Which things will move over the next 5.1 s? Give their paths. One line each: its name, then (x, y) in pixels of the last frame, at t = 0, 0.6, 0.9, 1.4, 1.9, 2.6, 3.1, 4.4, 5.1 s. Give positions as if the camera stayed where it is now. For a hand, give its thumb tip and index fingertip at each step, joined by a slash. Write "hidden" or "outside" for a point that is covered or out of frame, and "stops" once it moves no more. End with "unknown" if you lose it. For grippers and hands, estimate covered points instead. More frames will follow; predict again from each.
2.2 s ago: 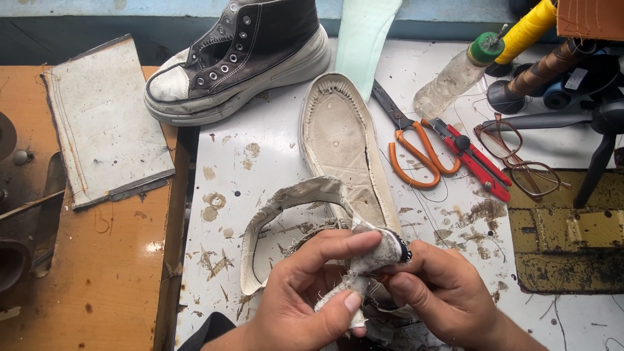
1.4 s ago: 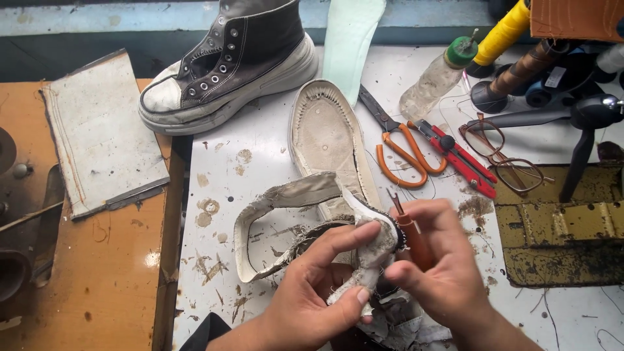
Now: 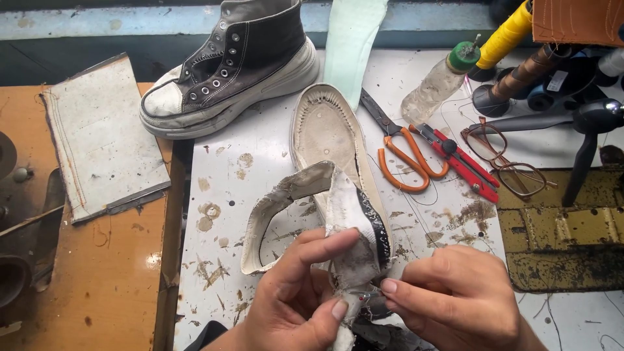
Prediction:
torn black sneaker upper with loose white rubber strip: (351, 278) (352, 279) (353, 283) (351, 288) (355, 289) (349, 291) (351, 286) (357, 273) (367, 274)
orange-handled seam ripper: (388, 296) (386, 295) (384, 299) hidden hidden hidden hidden (411, 254) (437, 244)
left hand: (347, 301)/(353, 235) (353, 310)/(363, 244) (354, 314)/(368, 250) (347, 320)/(372, 244) (349, 320)/(378, 248) (335, 314)/(361, 233) (338, 317)/(368, 237) (369, 306)/(367, 224) (381, 297)/(351, 310)
right hand: (390, 303)/(385, 288) (389, 306)/(384, 290) (384, 308)/(381, 294) (373, 310)/(384, 300) (376, 314)/(383, 307) (383, 308)/(385, 293) (381, 310)/(381, 293) (373, 296)/(375, 237) (390, 245)/(393, 248)

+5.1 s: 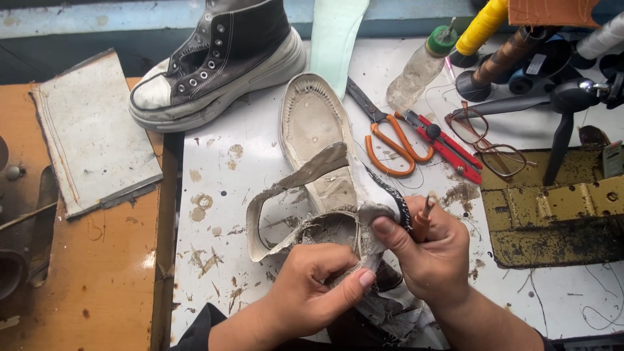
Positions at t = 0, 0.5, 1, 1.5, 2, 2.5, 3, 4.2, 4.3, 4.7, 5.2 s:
torn black sneaker upper with loose white rubber strip: (357, 252) (361, 249) (349, 239) (336, 240) (338, 242) (339, 242) (340, 240) (342, 246) stops
orange-handled seam ripper: (422, 220) (421, 212) (395, 226) (367, 240) (367, 245) (373, 250) (372, 250) (372, 258) (370, 256) (368, 254) (366, 252)
left hand: (369, 272)/(342, 286) (362, 274)/(345, 275) (341, 252)/(331, 224) (335, 251)/(329, 208) (329, 254)/(333, 220) (335, 254)/(337, 216) (335, 255)/(336, 215) (345, 265)/(353, 223) (345, 265)/(351, 221) (348, 266)/(353, 218) (349, 260)/(355, 216)
right hand: (378, 224)/(381, 226) (385, 226)/(411, 238) (430, 233)/(431, 207) (374, 248)/(370, 239) (370, 255)/(370, 244) (379, 256)/(377, 248) (378, 250)/(374, 247) (381, 270)/(379, 253) (381, 262)/(375, 248) (369, 271)/(369, 259) (367, 265)/(370, 253)

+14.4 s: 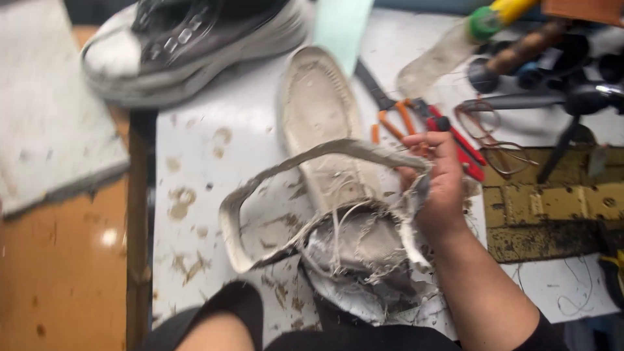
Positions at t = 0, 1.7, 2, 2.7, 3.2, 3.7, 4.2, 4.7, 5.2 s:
torn black sneaker upper with loose white rubber strip: (351, 244) (348, 248) (358, 254) (354, 246) (338, 246) (343, 249) (344, 254) stops
orange-handled seam ripper: (425, 152) (418, 163) (425, 165) (407, 204) (367, 257) (368, 257) (365, 270) (367, 268) (365, 265)
right hand: (395, 167)/(409, 145) (402, 160)/(406, 142) (411, 166)/(401, 164) (390, 222)/(392, 183) (374, 267)/(371, 251) (373, 264)/(364, 248) (365, 277)/(362, 262) (372, 276)/(367, 262) (368, 271)/(364, 258)

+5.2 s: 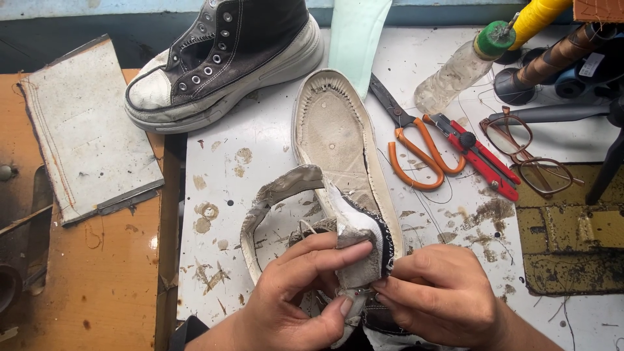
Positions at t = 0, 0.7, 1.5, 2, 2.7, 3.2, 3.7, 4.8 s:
torn black sneaker upper with loose white rubber strip: (356, 277) (352, 277) (361, 283) (379, 280) (353, 281) (348, 268) (348, 270) (369, 286)
orange-handled seam ripper: (378, 289) (380, 294) (423, 277) (433, 228) (381, 284) (379, 270) (379, 270) (418, 255)
left hand: (348, 301)/(364, 247) (359, 309)/(376, 249) (377, 305)/(363, 301) (377, 299)/(357, 303) (349, 286)/(358, 239) (344, 287)/(357, 237) (348, 288)/(362, 236) (383, 301)/(365, 236)
right hand: (382, 296)/(377, 282) (387, 302)/(395, 287) (385, 285)/(401, 288) (400, 237)/(398, 248) (386, 292)/(386, 279) (383, 280)/(384, 268) (380, 280)/(382, 268) (378, 274)/(390, 267)

